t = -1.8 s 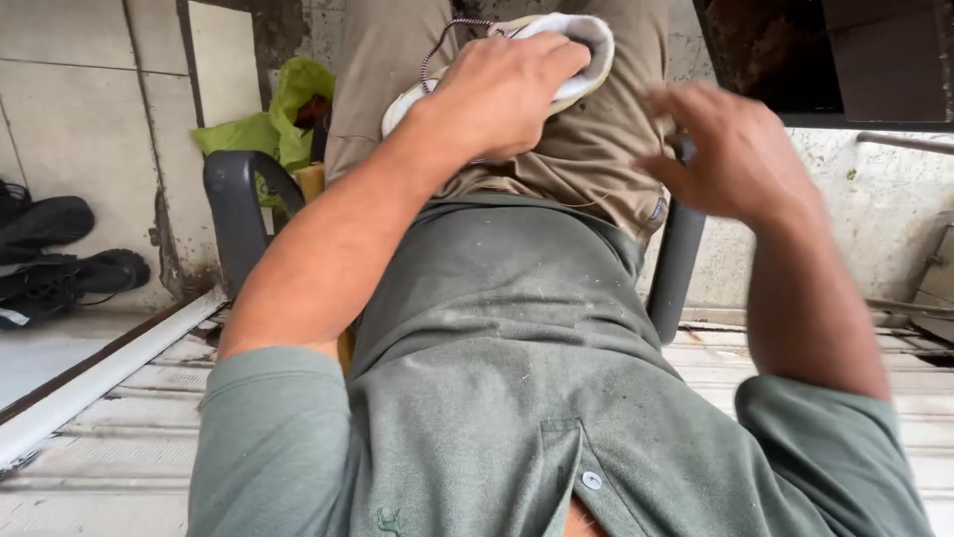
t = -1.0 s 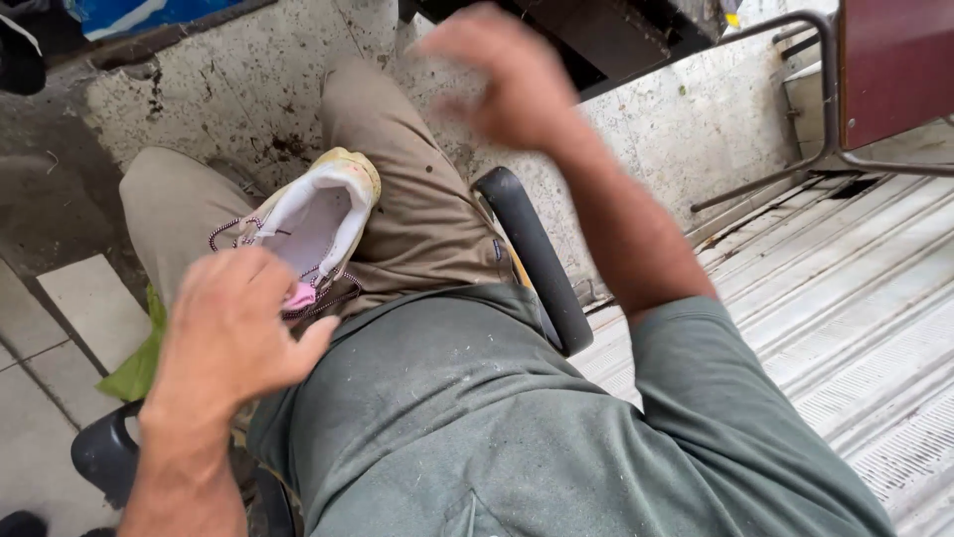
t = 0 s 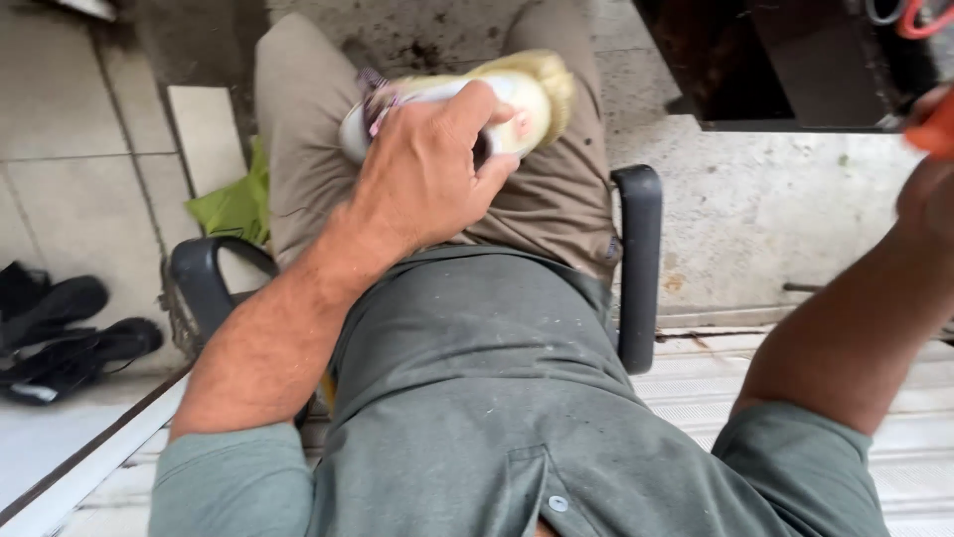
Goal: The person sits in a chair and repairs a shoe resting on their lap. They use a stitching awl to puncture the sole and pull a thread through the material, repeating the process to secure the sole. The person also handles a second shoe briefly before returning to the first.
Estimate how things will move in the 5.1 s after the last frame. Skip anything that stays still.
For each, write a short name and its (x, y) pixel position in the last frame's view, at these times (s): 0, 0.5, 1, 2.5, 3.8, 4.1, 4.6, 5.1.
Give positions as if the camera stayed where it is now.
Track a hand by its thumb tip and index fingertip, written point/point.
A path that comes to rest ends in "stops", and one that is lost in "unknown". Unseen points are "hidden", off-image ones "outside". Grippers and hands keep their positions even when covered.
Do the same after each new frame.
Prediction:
white and yellow sneaker: (470, 107) (449, 137) (447, 120) (450, 100) (447, 107) (450, 110) stops
orange-handled stitching awl: hidden (557, 157) (552, 146) (566, 163) (567, 154) (571, 154) (556, 150) (535, 143)
left hand: (510, 161)/(496, 122) (445, 206)/(450, 193) (453, 171)/(456, 129) (435, 99)/(432, 65) (440, 105)/(435, 72) (443, 108)/(440, 78) (448, 113)/(450, 82) (450, 116)/(451, 87)

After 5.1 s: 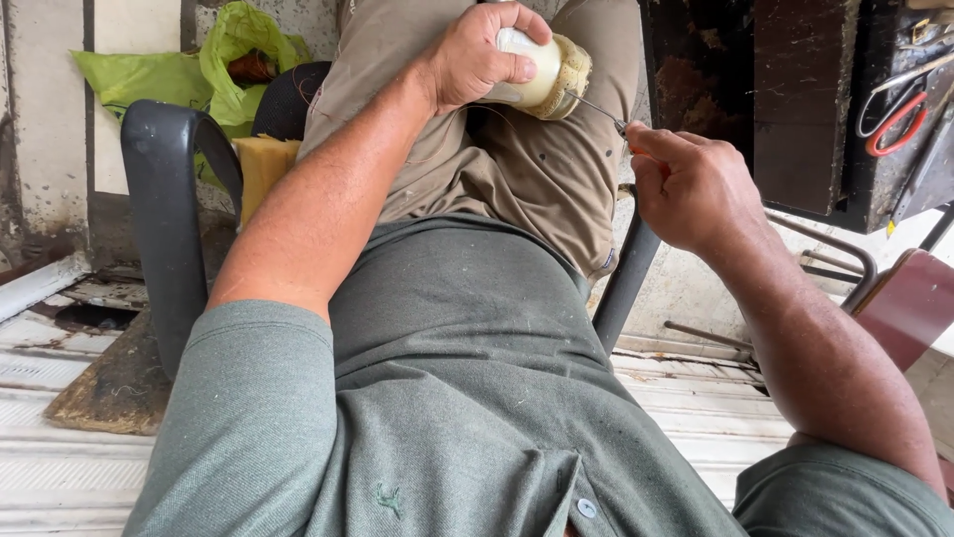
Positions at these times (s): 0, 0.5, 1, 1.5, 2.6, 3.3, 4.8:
white and yellow sneaker: (537, 75) (538, 69) (532, 85) (536, 89) stops
orange-handled stitching awl: (625, 131) (625, 130) (623, 119) (635, 132) (671, 152) (668, 138) (669, 155)
left hand: (533, 73)/(546, 44) (529, 77)/(541, 48) (519, 95)/(538, 57) (521, 97)/(539, 60) (521, 99)/(546, 65) (519, 101)/(548, 57) (517, 98)/(546, 52)
right hand: (650, 154)/(626, 133) (632, 152)/(613, 126) (615, 164)/(595, 144) (609, 167)/(591, 145) (603, 164)/(589, 144) (600, 165)/(587, 144) (589, 160)/(576, 140)

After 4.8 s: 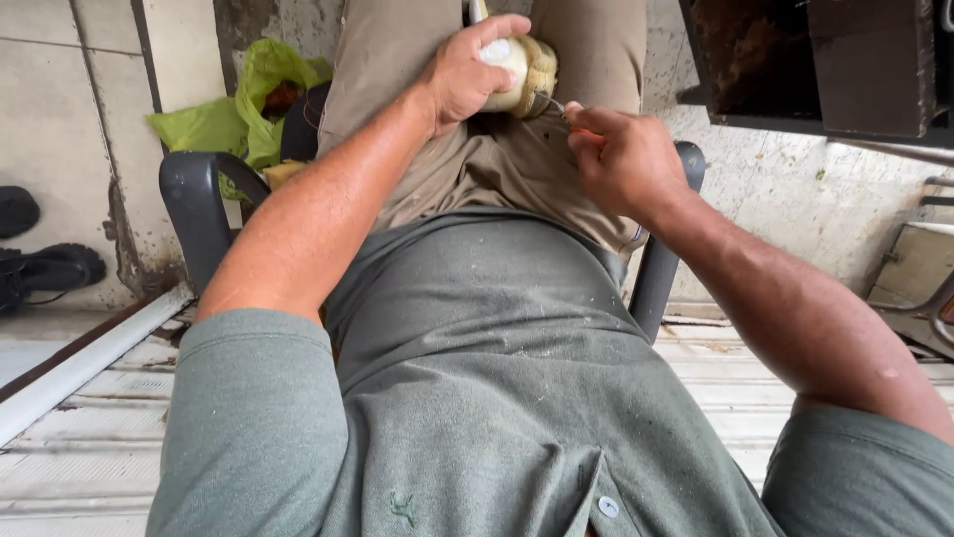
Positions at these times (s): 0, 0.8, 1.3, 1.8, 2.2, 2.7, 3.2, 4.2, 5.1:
white and yellow sneaker: (514, 72) (556, 18) (560, 23) (513, 36) (513, 36) (513, 36) (513, 36) (530, 15) (529, 17)
orange-handled stitching awl: (581, 130) (795, 15) (795, 17) (704, 56) (704, 56) (704, 56) (704, 56) (798, 50) (746, 61)
thin brown thread: hidden hidden hidden hidden (496, 144) (439, 181) (446, 148) hidden hidden
left hand: (506, 77)/(530, 21) (570, 1)/outside (562, 9)/outside (413, 172)/(405, 183) (335, 151)/(344, 160) (411, 172)/(415, 183) (366, 128)/(386, 139) (545, 63)/(524, 31) (544, 67)/(500, 26)
right hand: (582, 130)/(569, 110) (637, 6)/(648, 12) (635, 14)/(653, 14) unknown

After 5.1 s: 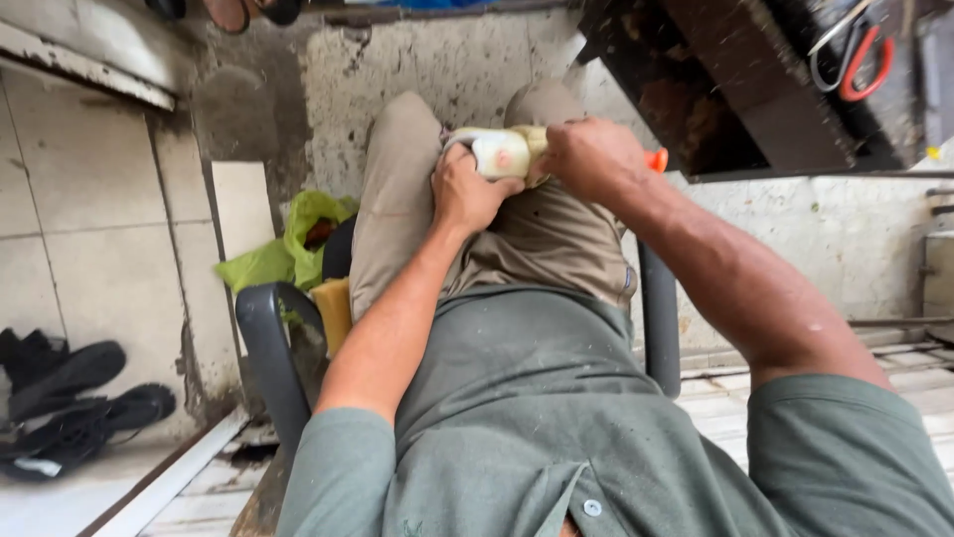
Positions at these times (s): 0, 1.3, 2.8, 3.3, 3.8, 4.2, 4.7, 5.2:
orange-handled stitching awl: (647, 160) (542, 167) (586, 235) (580, 204) (591, 188) (568, 184) (550, 182) (569, 186)
left hand: (517, 184)/(480, 163) (289, 215)/(264, 194) (489, 174)/(478, 126) (488, 175)/(481, 138) (490, 172)/(489, 144) (491, 170)/(493, 144) (489, 168)/(491, 144) (491, 169)/(489, 136)
right hand: (534, 170)/(557, 158) (530, 175)/(540, 157) (593, 260)/(586, 229) (592, 224)/(587, 201) (614, 197)/(598, 181) (604, 193)/(583, 180) (587, 192)/(568, 171) (590, 196)/(574, 173)

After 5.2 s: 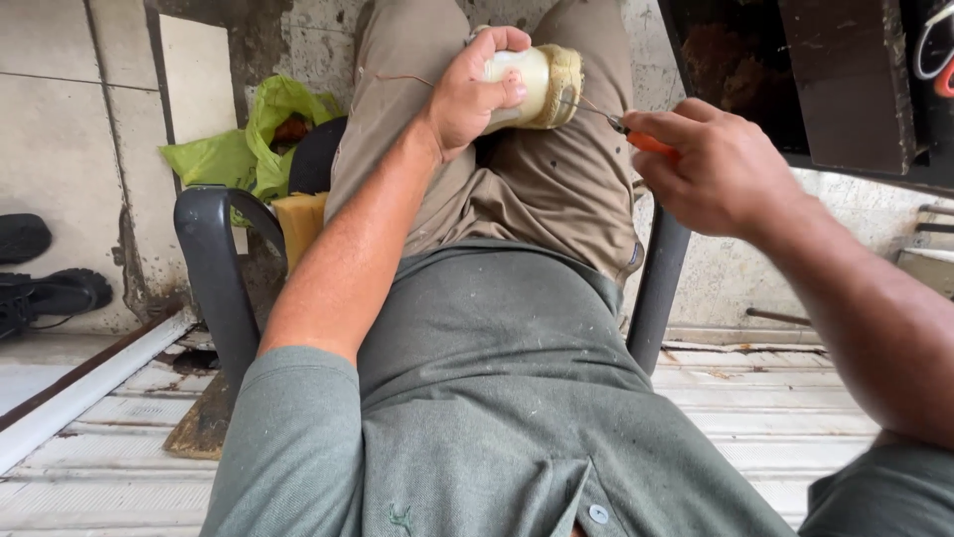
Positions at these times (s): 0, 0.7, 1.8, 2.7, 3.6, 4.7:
white and yellow sneaker: (531, 87) (529, 82) (525, 86) (525, 85) (543, 62) (552, 78)
orange-handled stitching awl: (637, 136) (610, 123) (597, 123) (605, 134) (738, 116) (767, 115)
left hand: (521, 87)/(527, 43) (521, 94)/(519, 21) (517, 93)/(518, 23) (517, 94)/(519, 24) (548, 59)/outside (517, 50)/outside
right hand: (640, 149)/(624, 115) (625, 132)/(606, 115) (611, 134)/(593, 110) (606, 138)/(591, 118) (620, 81)/(635, 100) (622, 74)/(648, 91)

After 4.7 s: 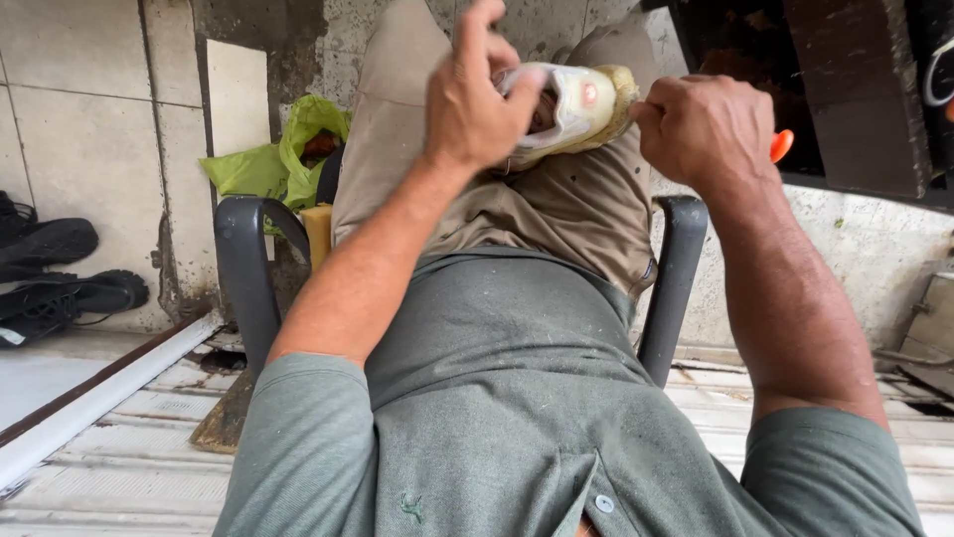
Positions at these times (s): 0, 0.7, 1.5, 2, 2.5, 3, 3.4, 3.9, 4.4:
orange-handled stitching awl: (772, 143) (771, 138) (785, 135) (772, 130) (778, 158) (777, 156) (765, 158) (761, 164) (752, 156)
thin brown thread: (391, 100) (391, 100) (391, 100) (391, 100) (391, 100) (512, 110) (479, 107) (371, 97) hidden
left hand: (534, 83)/(513, 25) (488, 164)/(535, 118) (500, 157)/(529, 141) (491, 175)/(491, 172) (523, 124)/(535, 120) (468, 105)/(465, 122) (359, 86)/(377, 97) (603, 129)/(564, 123) (606, 149)/(569, 123)
right hand: (633, 104)/(658, 120) (640, 105)/(669, 119) (651, 102)/(678, 116) (643, 109)/(671, 122) (650, 113)/(675, 128) (649, 114)/(669, 131) (637, 122)/(658, 127) (635, 124)/(652, 130) (630, 130)/(644, 130)

